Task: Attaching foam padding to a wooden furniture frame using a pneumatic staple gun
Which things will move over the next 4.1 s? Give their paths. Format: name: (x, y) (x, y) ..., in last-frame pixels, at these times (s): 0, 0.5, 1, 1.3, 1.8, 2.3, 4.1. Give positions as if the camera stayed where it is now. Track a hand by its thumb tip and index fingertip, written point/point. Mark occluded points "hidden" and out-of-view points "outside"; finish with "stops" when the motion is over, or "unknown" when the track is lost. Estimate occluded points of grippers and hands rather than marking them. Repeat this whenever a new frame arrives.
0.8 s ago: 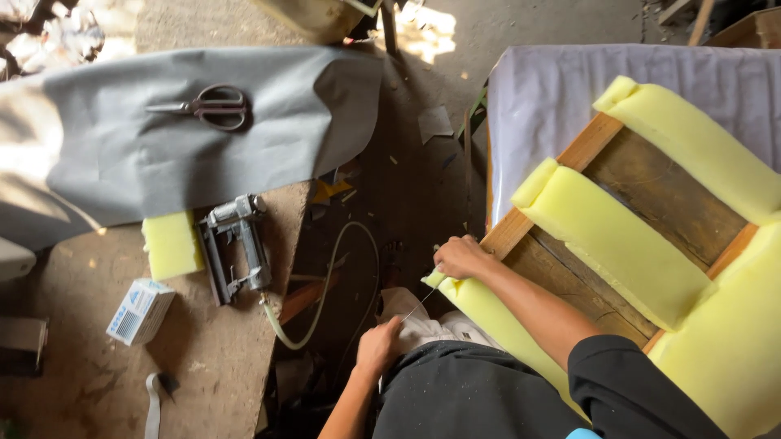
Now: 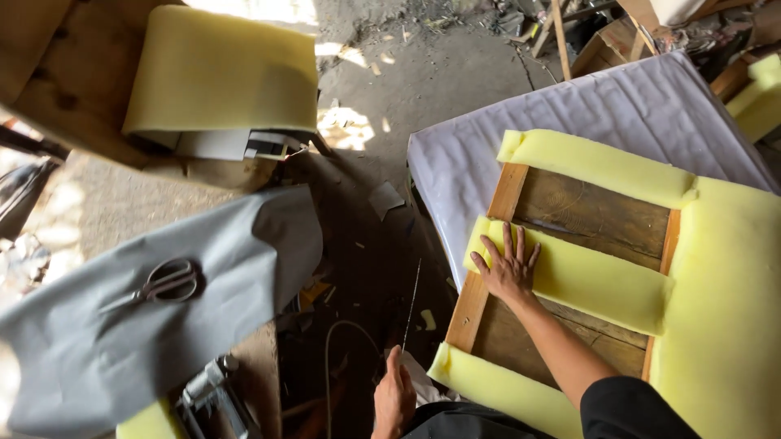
long thin cutting blade: (412, 305) (435, 232) (508, 161) (510, 160) (509, 156) (511, 154) (415, 298)
left hand: (404, 369)/(398, 348) (411, 278)/(410, 256) (489, 212)/(490, 185) (491, 212)/(492, 187) (494, 206)/(492, 184) (494, 208)/(494, 186) (391, 342)/(401, 339)
right hand: (474, 255)/(482, 235) (476, 259)/(488, 238) (518, 163)/(519, 151) (521, 151)/(518, 135) (521, 157)/(510, 142) (520, 163)/(507, 151) (474, 414)/(484, 386)

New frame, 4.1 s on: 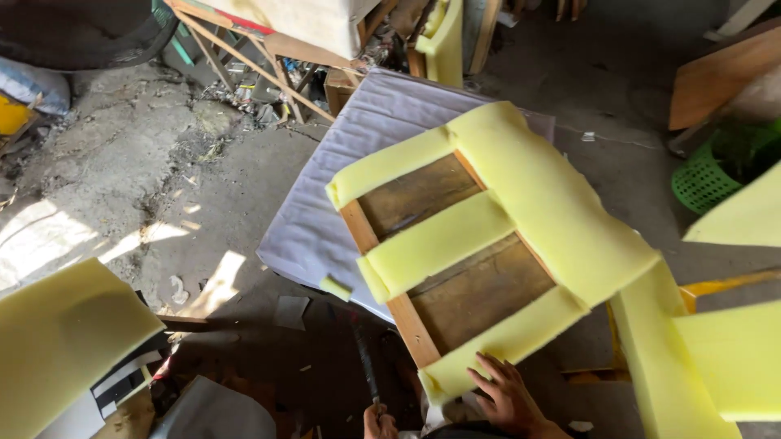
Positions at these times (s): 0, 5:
long thin cutting blade: (366, 363) outside
wooden furniture frame with yellow foam padding: (470, 238) (545, 238)
left hand: (381, 417)/(386, 406) outside/(382, 423)
right hand: (480, 397)/(467, 371) outside

